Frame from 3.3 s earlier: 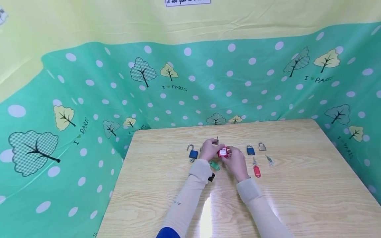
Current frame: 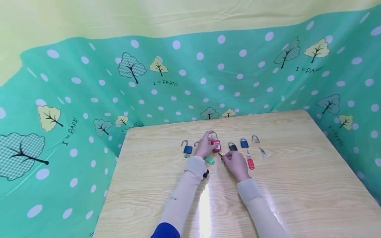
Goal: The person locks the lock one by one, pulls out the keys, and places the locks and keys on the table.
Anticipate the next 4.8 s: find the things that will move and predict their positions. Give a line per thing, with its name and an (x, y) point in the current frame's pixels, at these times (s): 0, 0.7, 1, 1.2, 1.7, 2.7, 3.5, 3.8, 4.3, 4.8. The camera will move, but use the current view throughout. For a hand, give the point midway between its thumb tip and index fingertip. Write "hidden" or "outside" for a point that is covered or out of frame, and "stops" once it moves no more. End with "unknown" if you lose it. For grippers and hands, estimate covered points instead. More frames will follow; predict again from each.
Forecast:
key with large ring: (221, 157) (221, 157) (222, 158) (222, 158) (224, 160) (226, 165) (226, 165) hidden hidden hidden
key with green tag: (210, 160) (210, 160) (210, 160) (210, 160) (210, 160) (203, 155) hidden hidden (204, 157) (203, 157)
left hand: (214, 138) (217, 141) (218, 143) (218, 143) (203, 139) (201, 147) (202, 140) (203, 138) stops
right hand: (222, 159) (223, 163) (223, 164) (224, 164) (216, 158) (202, 159) (202, 151) stops

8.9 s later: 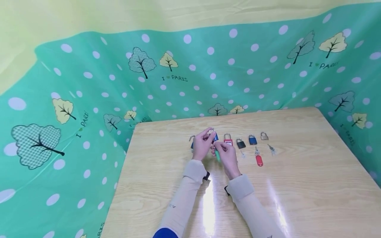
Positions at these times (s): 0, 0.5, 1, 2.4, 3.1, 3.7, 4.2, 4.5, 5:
key with green tag: (217, 153) (217, 152) (216, 153) (216, 157) (218, 167) hidden hidden hidden hidden
large blue padlock: (192, 143) (192, 143) (192, 143) hidden (195, 144) (195, 144) (197, 146) (199, 141) (200, 141)
left hand: (213, 130) (207, 128) (211, 137) (207, 136) (193, 138) (194, 141) (194, 142) (194, 138) (198, 137)
right hand: (213, 143) (214, 149) (215, 154) (216, 158) (211, 154) (201, 154) (200, 154) (198, 149) (198, 147)

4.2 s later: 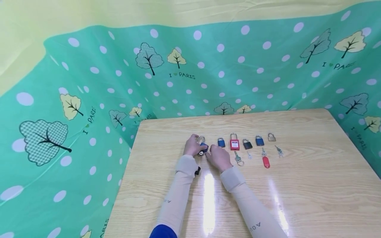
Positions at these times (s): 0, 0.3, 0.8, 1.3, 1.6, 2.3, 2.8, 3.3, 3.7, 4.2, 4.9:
large blue padlock: (204, 145) (205, 141) (207, 140) (204, 140) (205, 139) (207, 137) (206, 136) (207, 136) (207, 136) (203, 133) (205, 141)
key with small ring: (201, 153) (204, 150) (204, 149) (205, 149) (206, 148) (208, 146) (208, 146) (209, 145) (209, 145) (208, 146) (211, 156)
left hand: (200, 141) (201, 137) (204, 136) (203, 131) (205, 132) (205, 133) (206, 132) (207, 131) (206, 130) (202, 128) (204, 136)
right hand: (206, 154) (204, 148) (204, 146) (203, 146) (203, 146) (206, 142) (206, 141) (207, 139) (207, 143) (208, 148) (211, 159)

